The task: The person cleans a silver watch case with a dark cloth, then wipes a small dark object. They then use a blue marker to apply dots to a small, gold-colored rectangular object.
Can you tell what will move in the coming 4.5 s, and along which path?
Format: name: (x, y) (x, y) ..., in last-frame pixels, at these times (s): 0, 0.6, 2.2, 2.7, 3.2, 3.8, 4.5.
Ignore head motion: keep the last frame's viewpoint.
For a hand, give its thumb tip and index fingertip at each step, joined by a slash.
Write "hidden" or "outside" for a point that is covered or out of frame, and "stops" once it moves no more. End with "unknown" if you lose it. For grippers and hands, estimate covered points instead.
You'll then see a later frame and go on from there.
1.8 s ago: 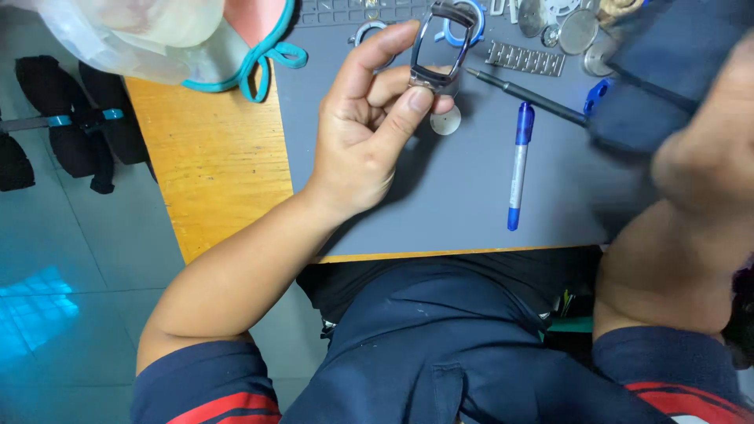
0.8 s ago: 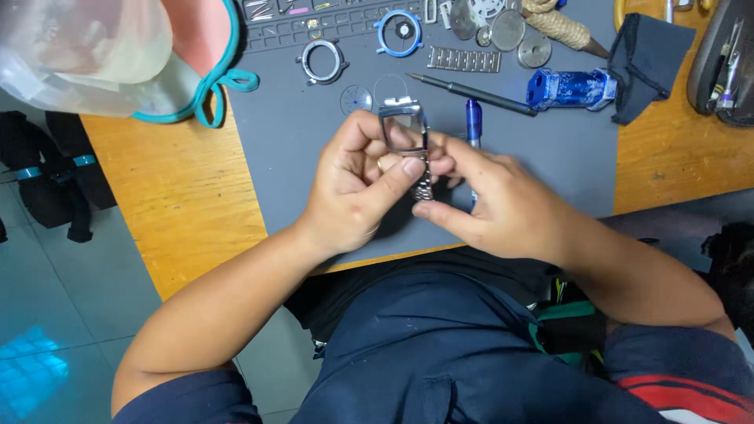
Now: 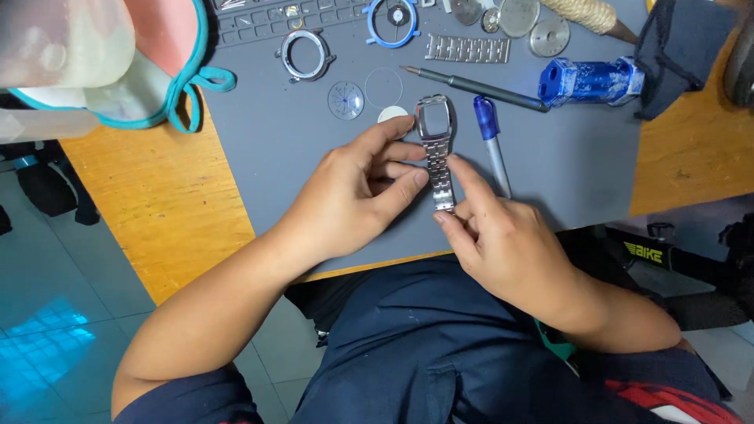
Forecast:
silver watch case with metal band: (438, 153) (436, 177) stops
dark cleaning cloth: (681, 53) (681, 53) (681, 53) (681, 53) (681, 53) (700, 50) (429, 67)
left hand: (420, 179)/(420, 125) (398, 138)/(388, 123) unknown
right hand: (443, 218)/(449, 157) (526, 137)/(546, 61) unknown

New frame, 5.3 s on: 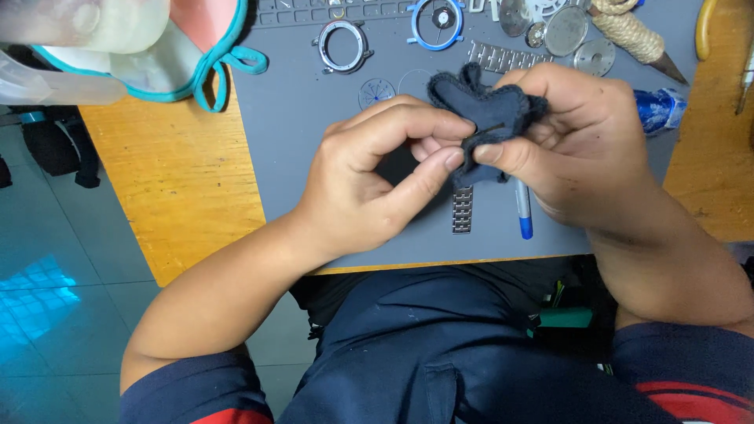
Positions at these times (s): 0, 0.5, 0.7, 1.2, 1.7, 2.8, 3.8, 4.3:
dark cleaning cloth: (485, 118) (477, 110) (478, 118) (462, 109) (470, 99) (472, 130) (528, 111) (469, 144)
gold rectangular watch dial: (485, 131) (475, 127) (470, 130) (457, 112) hidden (442, 111) (456, 105) hidden
left hand: (457, 152)/(466, 129) (449, 144)/(453, 130) (452, 147)/(454, 135) (431, 124)/(431, 124) (450, 151)/(441, 139) (441, 139)/(447, 44) (445, 141)/(443, 37) (449, 151)/(460, 84)
right hand: (477, 146)/(492, 111) (479, 135)/(483, 112) (470, 151)/(500, 128) (483, 112)/(488, 111) (477, 113)/(494, 107) (510, 153)/(488, 137) (551, 135)/(542, 104) (503, 150)/(488, 138)

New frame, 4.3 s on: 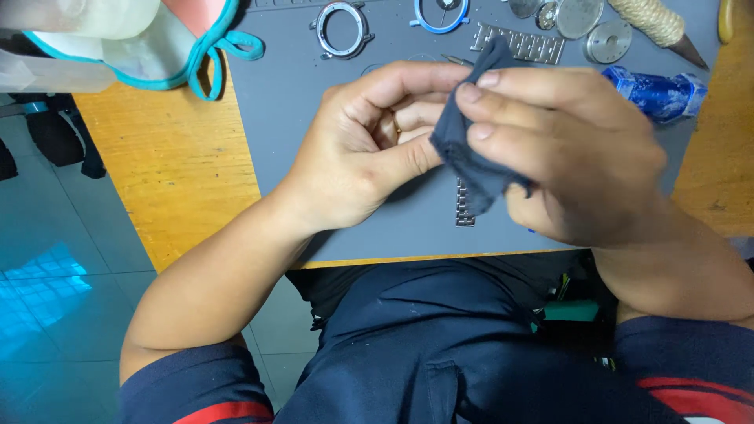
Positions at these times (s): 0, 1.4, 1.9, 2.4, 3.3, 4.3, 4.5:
dark cleaning cloth: (471, 141) (486, 105) (566, 97) (631, 89) (743, 75) stops
gold rectangular watch dial: hidden hidden (448, 108) (461, 126) (434, 93) (478, 117) (468, 120)
blue and silver marker: (524, 187) (524, 187) (524, 187) (524, 187) (549, 130) (622, 77) (713, 55)
small blue marker cap: (532, 225) (532, 225) (532, 225) (532, 225) hidden hidden (647, 160)
left hand: (451, 146)/(463, 75) (433, 121)/(442, 43) (441, 123)/(445, 37) (433, 147)/(474, 87) (405, 77)/(462, 41) (456, 135)/(493, 83) (445, 125)/(492, 84)
right hand: (508, 145)/(492, 133) (507, 157)/(470, 116) (654, 130)/(624, 58) unknown

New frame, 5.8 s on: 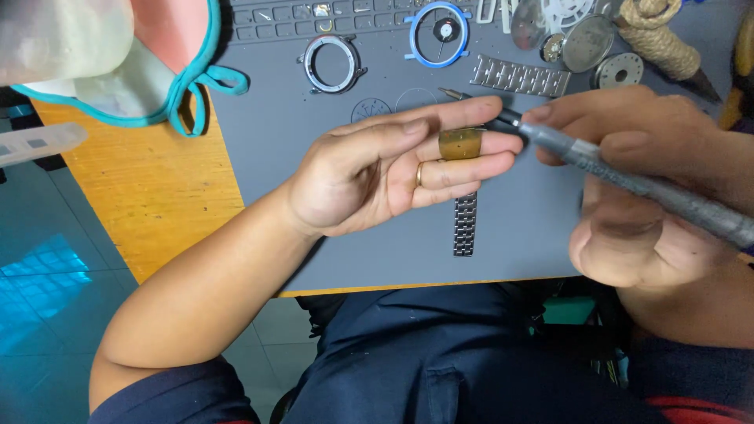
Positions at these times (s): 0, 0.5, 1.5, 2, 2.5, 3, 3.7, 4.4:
gold rectangular watch dial: (459, 144) (457, 152) (440, 180) (478, 199) (470, 206) (466, 209) (465, 212) (465, 217)
blue and silver marker: (660, 191) (517, 162) (484, 185) (556, 209) (589, 235) (614, 297) (597, 308) (591, 313)
left hand: (422, 127)/(489, 109) (419, 133)/(484, 113) (396, 110)/(479, 102) (438, 196)/(502, 154) (443, 227)/(503, 213) (438, 227)/(488, 222) (438, 231)/(490, 217) (439, 236)/(490, 223)
right hand: (574, 218)/(607, 145) (462, 175)/(474, 155) (437, 194)/(446, 176) (475, 217)/(514, 208) (509, 275)/(545, 213) (528, 270)/(539, 229) (512, 285)/(520, 247) (512, 291)/(520, 254)

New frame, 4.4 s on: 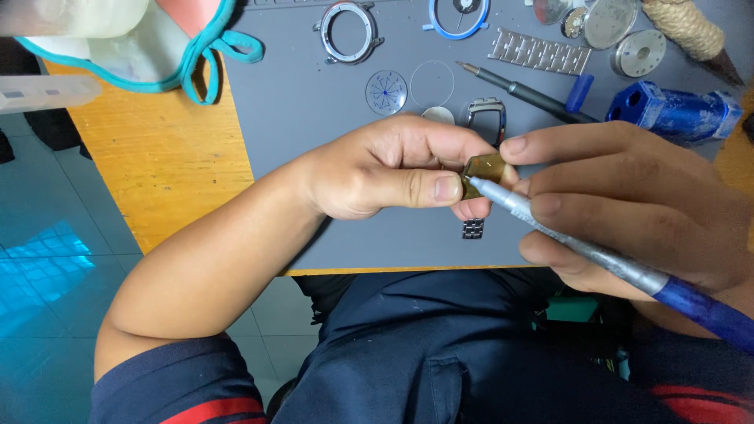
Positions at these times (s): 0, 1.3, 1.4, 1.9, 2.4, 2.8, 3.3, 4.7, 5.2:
gold rectangular watch dial: (483, 174) (480, 176) (481, 178) (479, 178) (480, 178) (478, 179) (477, 177) (477, 181) (476, 192)
blue and silver marker: (615, 261) (616, 259) (612, 262) (608, 267) (611, 265) (614, 257) (614, 253) (613, 261) (605, 282)
left hand: (456, 191)/(507, 184) (454, 194)/(492, 194) (453, 193)/(491, 196) (454, 194)/(499, 192) (452, 194)/(495, 193) (452, 193)/(493, 196) (451, 192)/(495, 195) (451, 193)/(494, 194) (447, 207)/(507, 200)
right hand: (529, 253)/(541, 207) (530, 244)/(549, 201) (528, 248)/(547, 205) (525, 250)/(541, 210) (530, 248)/(539, 205) (532, 245)/(541, 204) (533, 243)/(548, 199) (529, 259)/(540, 212) (518, 285)/(534, 236)

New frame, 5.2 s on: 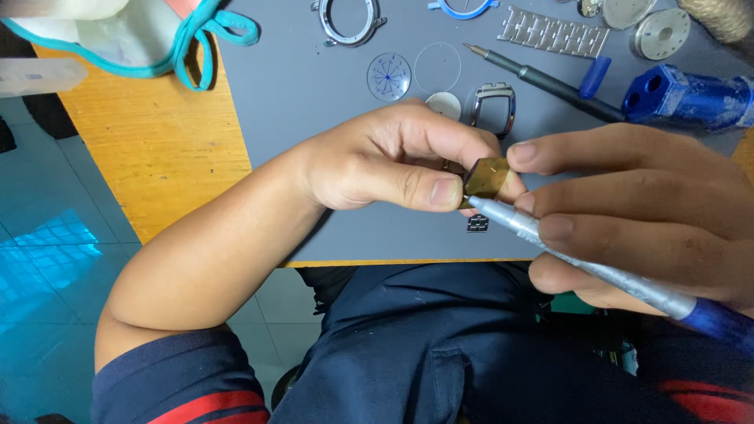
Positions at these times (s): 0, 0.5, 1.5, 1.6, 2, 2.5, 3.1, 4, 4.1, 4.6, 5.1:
blue and silver marker: (624, 279) (618, 293) (615, 293) (620, 286) (620, 285) (621, 285) (619, 278) (621, 277) (625, 259) (623, 275) (625, 269)
left hand: (453, 196)/(518, 189) (449, 209)/(512, 204) (453, 204)/(516, 199) (454, 202)/(519, 198) (453, 201)/(518, 200) (450, 198)/(517, 200) (453, 202)/(499, 206) (451, 201)/(500, 208) (453, 200)/(485, 214) stops
right hand: (528, 280)/(548, 229) (530, 290)/(547, 243) (528, 296)/(538, 239) (532, 296)/(539, 239) (533, 295)/(543, 240) (534, 297)/(542, 238) (537, 282)/(552, 227) (541, 280)/(555, 227) (547, 263)/(568, 214) (540, 273)/(563, 221) (547, 268)/(565, 216)

